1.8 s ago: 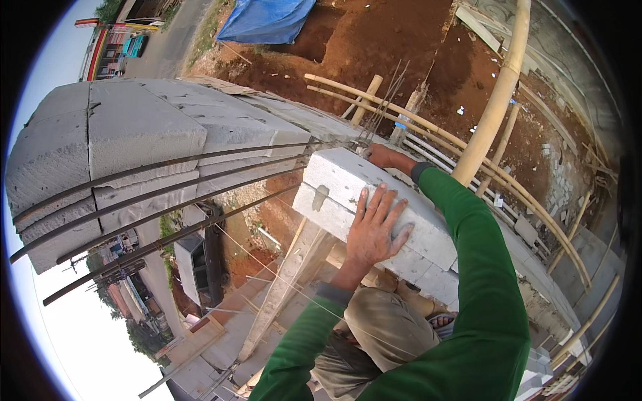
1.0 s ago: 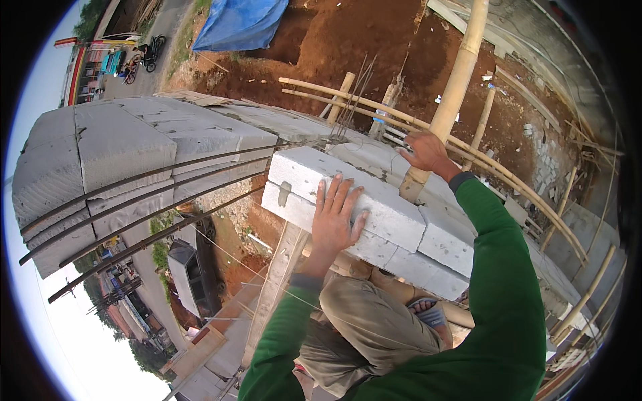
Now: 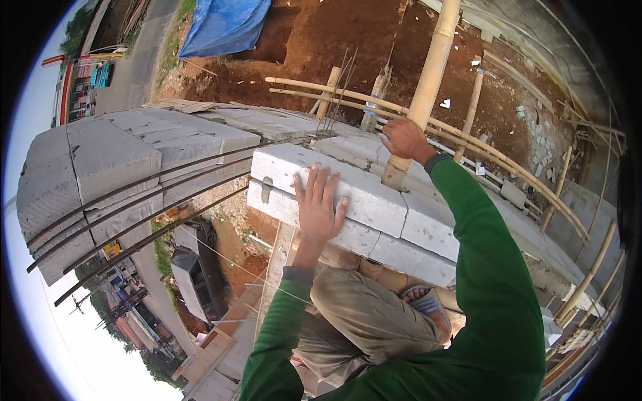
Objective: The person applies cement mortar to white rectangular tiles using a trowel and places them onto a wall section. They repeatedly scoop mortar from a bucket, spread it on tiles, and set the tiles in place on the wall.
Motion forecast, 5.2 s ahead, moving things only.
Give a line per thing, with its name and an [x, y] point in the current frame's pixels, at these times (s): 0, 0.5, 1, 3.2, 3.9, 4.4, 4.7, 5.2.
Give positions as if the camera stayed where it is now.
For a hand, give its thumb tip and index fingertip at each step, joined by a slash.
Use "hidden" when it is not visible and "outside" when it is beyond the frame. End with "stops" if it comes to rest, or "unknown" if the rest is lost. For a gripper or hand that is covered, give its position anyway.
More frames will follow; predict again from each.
large white block: [339, 182] [339, 182] [339, 182] [501, 345] [302, 378] [313, 337] [323, 334] [320, 334]
left hand: [344, 197]/[336, 175] [347, 195]/[338, 178] [349, 195]/[339, 177] [325, 194]/[312, 182] [286, 392]/[268, 351] [313, 348]/[313, 327] [320, 347]/[318, 331] [318, 342]/[321, 329]
right hand: [383, 140]/[388, 135] [358, 130]/[369, 134] [335, 119]/[341, 118] [508, 321]/[538, 224] [389, 381]/[390, 323] [337, 346]/[317, 316] [340, 341]/[326, 312] [343, 333]/[330, 308]

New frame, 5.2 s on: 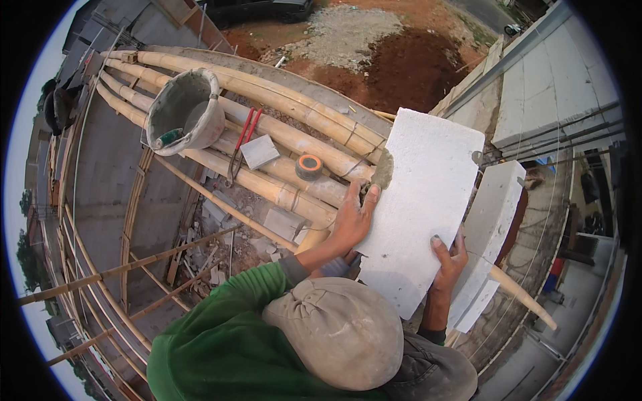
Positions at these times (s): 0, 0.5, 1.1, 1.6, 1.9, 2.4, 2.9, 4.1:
large white block: [421, 206] [416, 177] [389, 178] [381, 178] [379, 183] [384, 178] stops
left hand: [375, 188]/[367, 184] [299, 217]/[299, 230] [233, 202]/[231, 200] [251, 200]/[251, 203] [268, 201]/[267, 198] [309, 160]/[305, 153] unknown
right hand: [435, 242]/[447, 221] [431, 205]/[437, 192] [387, 195]/[403, 185] [384, 200]/[394, 197] [400, 210]/[401, 207] [419, 264]/[417, 260] [494, 336]/[493, 335] [479, 321]/[495, 319]

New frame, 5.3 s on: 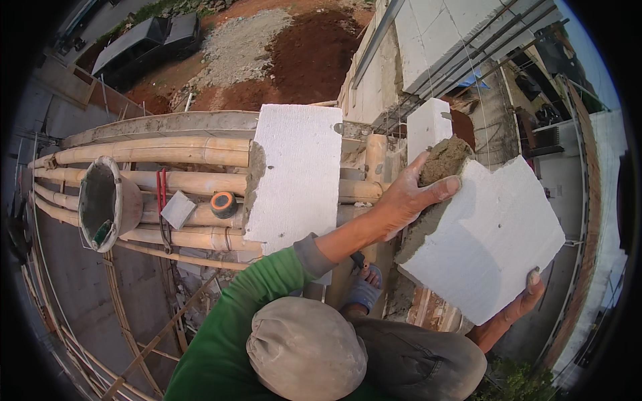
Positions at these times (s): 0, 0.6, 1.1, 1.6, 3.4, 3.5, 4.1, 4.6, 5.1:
small broken white block: [481, 236] [451, 239] [456, 202] [364, 66] [248, 170] stops
lump of grey mortar: [445, 160] [407, 172] [382, 161] [219, 240] [511, 279] [502, 275] hidden hidden [420, 153]
left hand: [450, 178]/[438, 152] [430, 190]/[403, 160] [406, 167]/[385, 154] [190, 228]/[215, 219] [226, 40]/[228, 37] [209, 47]/[213, 42] [203, 45]/[204, 53] [395, 83]/[380, 81] [296, 81]/[289, 86]
right hand: [537, 276]/[528, 246] [504, 259]/[492, 235] [515, 229]/[502, 205] [437, 31]/[416, 35] [528, 269]/[522, 253] [518, 273]/[511, 261] [443, 258]/[444, 257] [454, 192]/[453, 189] [416, 163]/[427, 155]

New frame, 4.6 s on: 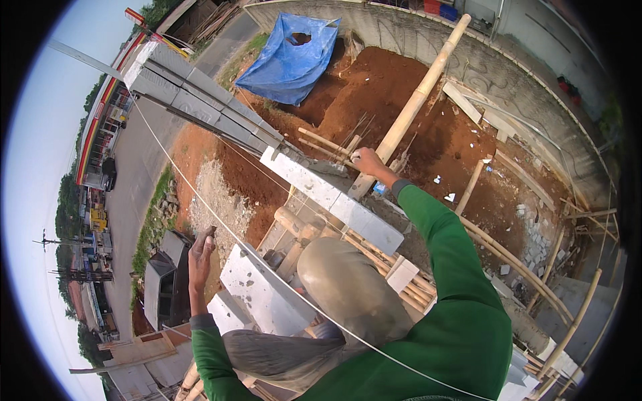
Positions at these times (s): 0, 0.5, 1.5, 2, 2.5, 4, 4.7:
lump of grey mortar: hidden [321, 168] hidden hidden [361, 162] [435, 174] [437, 237]
left hand: [206, 239]/[212, 233] [204, 270]/[210, 267] [206, 274]/[216, 274] [207, 271]/[219, 271] [211, 262]/[225, 262] [224, 271]/[217, 258] [239, 273]/[242, 270]
right hand: [355, 159]/[355, 157] [325, 176]/[327, 159] [325, 166]/[330, 158] [344, 171]/[345, 167] [357, 150]/[355, 161] [439, 152]/[425, 157] [436, 224]/[431, 226]

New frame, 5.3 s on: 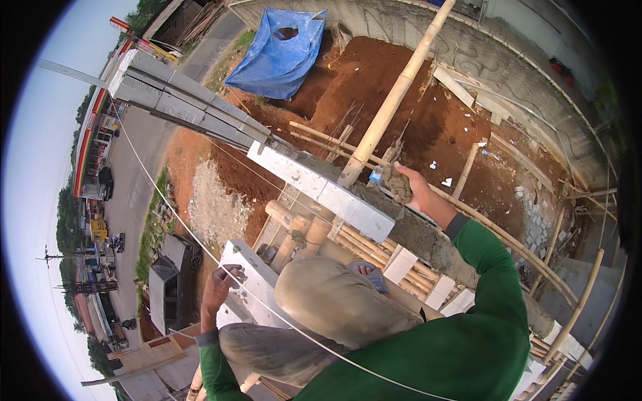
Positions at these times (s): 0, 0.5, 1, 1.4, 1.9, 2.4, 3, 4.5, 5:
lump of grey mortar: [397, 184] [311, 145] [340, 144] hidden hidden hidden hidden hidden hidden
left hand: [234, 271]/[240, 269] [231, 286]/[236, 284] [226, 281]/[221, 268] [192, 245]/[191, 223] [263, 286]/[257, 276] [241, 327]/[240, 324] [242, 317]/[242, 313] [198, 327]/[197, 321] [181, 323]/[182, 319]
right hand: [397, 164]/[387, 170] [314, 140]/[311, 126] [340, 146]/[337, 145] [382, 119]/[372, 106] [280, 191]/[264, 194] [318, 235]/[307, 240] [320, 227]/[307, 227] [342, 127]/[333, 123] [337, 132]/[325, 119]

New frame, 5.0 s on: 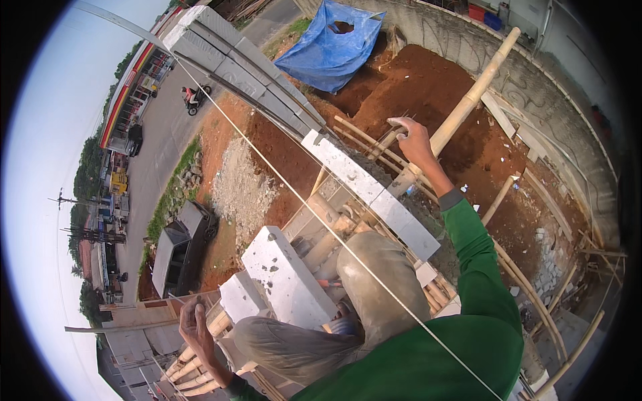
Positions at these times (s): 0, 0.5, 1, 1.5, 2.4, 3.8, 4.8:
large white block: [286, 281] [286, 281] [286, 281] [286, 281] [268, 270] [240, 302] [240, 302]
left hand: [200, 306]/[201, 301] [240, 339]/[245, 325] [250, 368]/[255, 363] [254, 355]/[258, 352] [278, 304]/[267, 304] [250, 340]/[250, 340] [229, 373]/[232, 371]
right hand: [403, 141]/[394, 124] [407, 113]/[399, 105] [305, 201]/[298, 196] [295, 262]/[286, 255] [289, 251]/[287, 255] [328, 278]/[335, 263] [299, 261]/[292, 255]

